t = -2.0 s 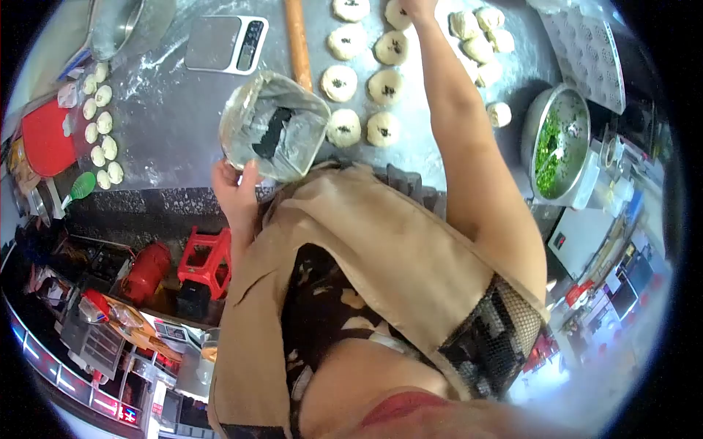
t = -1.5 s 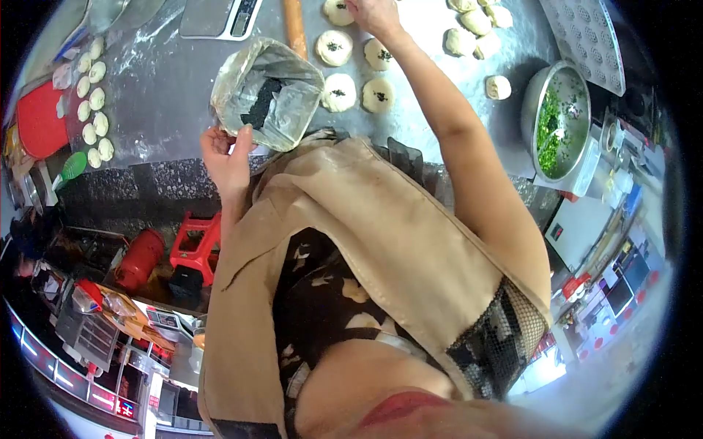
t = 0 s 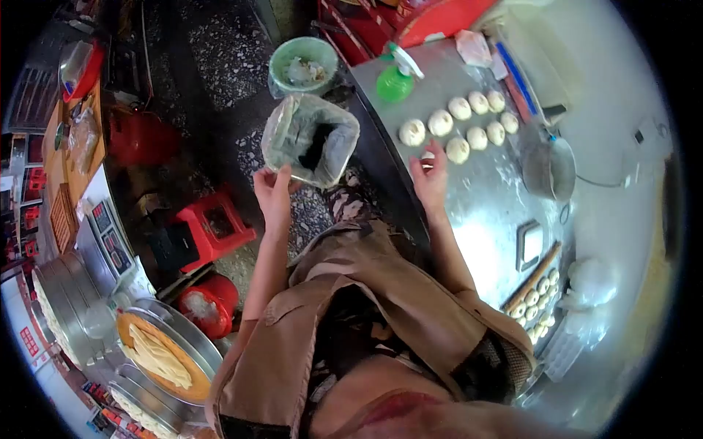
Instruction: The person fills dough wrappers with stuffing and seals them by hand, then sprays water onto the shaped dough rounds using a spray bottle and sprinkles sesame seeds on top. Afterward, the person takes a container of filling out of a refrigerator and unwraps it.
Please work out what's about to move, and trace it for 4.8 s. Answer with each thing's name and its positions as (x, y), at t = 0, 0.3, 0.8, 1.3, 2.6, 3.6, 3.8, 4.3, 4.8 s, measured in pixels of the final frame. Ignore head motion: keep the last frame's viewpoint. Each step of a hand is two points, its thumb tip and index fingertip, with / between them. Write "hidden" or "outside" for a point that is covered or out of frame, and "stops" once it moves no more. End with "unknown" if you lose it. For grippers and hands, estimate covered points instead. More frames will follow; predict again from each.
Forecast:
plastic-lined tub of black sesame seeds: (311, 140) (308, 40) hidden hidden hidden hidden hidden hidden hidden
green spray bottle: (395, 80) (395, 80) (391, 80) (360, 25) (370, 46) hidden hidden hidden hidden
left hand: (284, 166)/(276, 168) (294, 51)/(282, 56) (370, 17)/(362, 18) (364, 16)/(364, 20) (279, 42)/(278, 48) (401, 160)/(404, 163) (445, 273)/(447, 274) (480, 361)/(479, 362) (468, 433)/(467, 434)
right hand: (413, 159)/(432, 141) (396, 84)/(429, 77) (393, 74)/(409, 76) (352, 19)/(367, 15) (373, 41)/(382, 38) (416, 238)/(420, 242) (426, 309)/(430, 309) (460, 380)/(461, 378) (430, 424)/(430, 422)

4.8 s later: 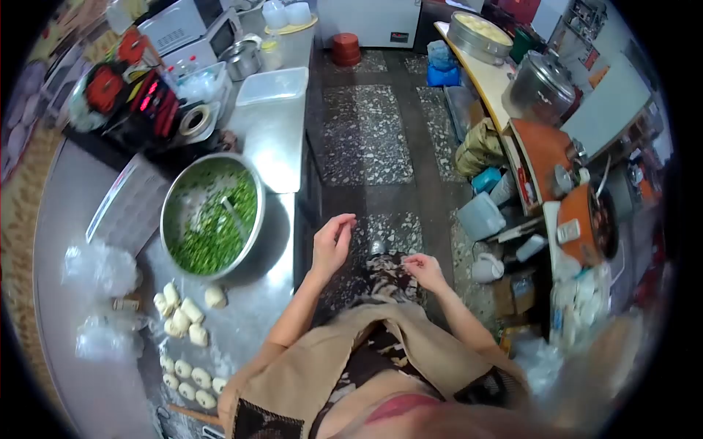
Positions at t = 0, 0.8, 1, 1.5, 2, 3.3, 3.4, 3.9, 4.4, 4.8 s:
stainless steel refrigerator door: (316, 79) (316, 79) (321, 33) (346, 21) (357, 12) (367, 28) (366, 29) (363, 19) (359, 27) (359, 30)
left hand: (346, 226)/(350, 218) (327, 43)/(321, 40) (325, 44)/(320, 42) (369, 33)/(365, 33) (341, 33)/(337, 35) (308, 52)/(311, 53) (319, 56)/(320, 58) (323, 60)/(319, 66) (279, 67)/(282, 72) (277, 64)/(278, 67)
right hand: (407, 266)/(405, 264) (387, 51)/(385, 52) (383, 41)/(382, 43) (372, 20)/(372, 22) (366, 11)/(371, 9) (385, 16)/(386, 14) (385, 17)/(386, 16) (370, 12)/(374, 9) stops

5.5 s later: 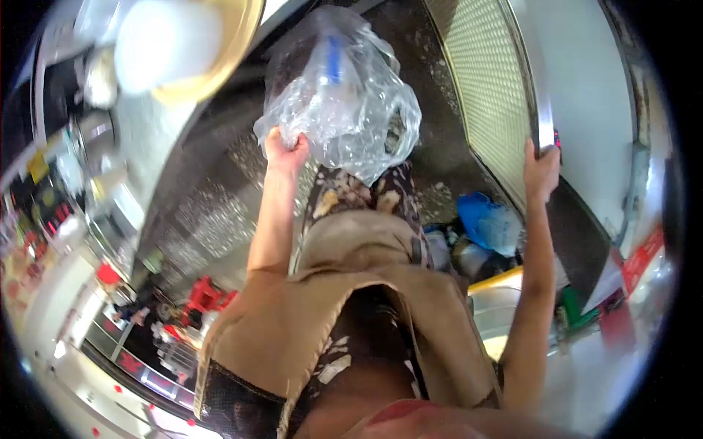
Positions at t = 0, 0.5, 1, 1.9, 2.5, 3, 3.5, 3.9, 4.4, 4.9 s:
stainless steel refrigerator door: (494, 88) (442, 89) (256, 115) hidden hidden hidden hidden hidden hidden hidden
clear container of brown filling with blue clips: (330, 88) (279, 223) (167, 289) (107, 157) (106, 166) (106, 164) (133, 185) (142, 172) (139, 208) (123, 135)
large clear plastic bag: (341, 99) (285, 237) (182, 296) (119, 183) (130, 183) (132, 173) (149, 162) (140, 166) (174, 223) (140, 290)
left hand: (275, 125)/(280, 119) (259, 252)/(259, 248) (184, 319)/(183, 312) (129, 200)/(139, 197) (130, 214)/(138, 204) (129, 183)/(135, 173) (124, 136)/(137, 124) (116, 131)/(124, 121) (154, 231)/(162, 229) (145, 310)/(142, 305)
right hand: (529, 141)/(545, 151) (458, 131)/(486, 132) (234, 191)/(245, 189) (113, 67)/(117, 70) (131, 170)/(133, 156) (157, 160)/(161, 151) (168, 183)/(175, 175) (204, 157)/(206, 145) (126, 202)/(127, 196) (153, 110)/(158, 110)

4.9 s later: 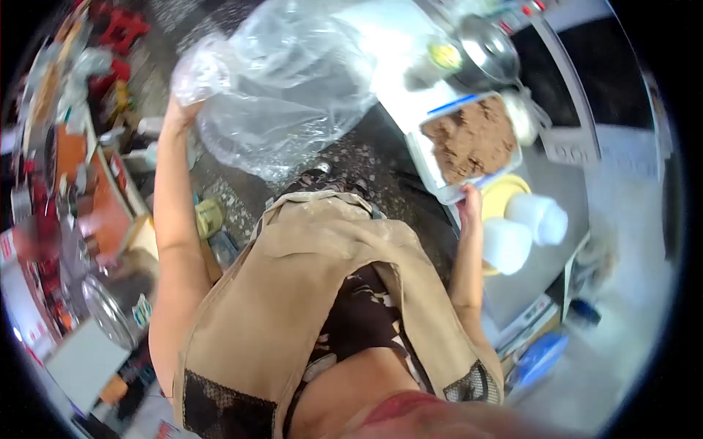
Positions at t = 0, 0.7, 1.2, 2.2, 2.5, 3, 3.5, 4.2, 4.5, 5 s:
clear container of brown filling with blue clips: (467, 143) (253, 108) hidden hidden hidden hidden hidden hidden hidden hidden
large clear plastic bag: (280, 93) (135, 149) (128, 65) outside outside outside hidden hidden outside (110, 11)
left hand: (215, 69)/(213, 49) (120, 134)/(100, 118) (147, 64)/(144, 60) (99, 15)/(97, 12) outside outside unknown
right hand: (465, 184)/(462, 185) (138, 110)/(136, 110) (107, 38)/(107, 39) outside outside outside unknown

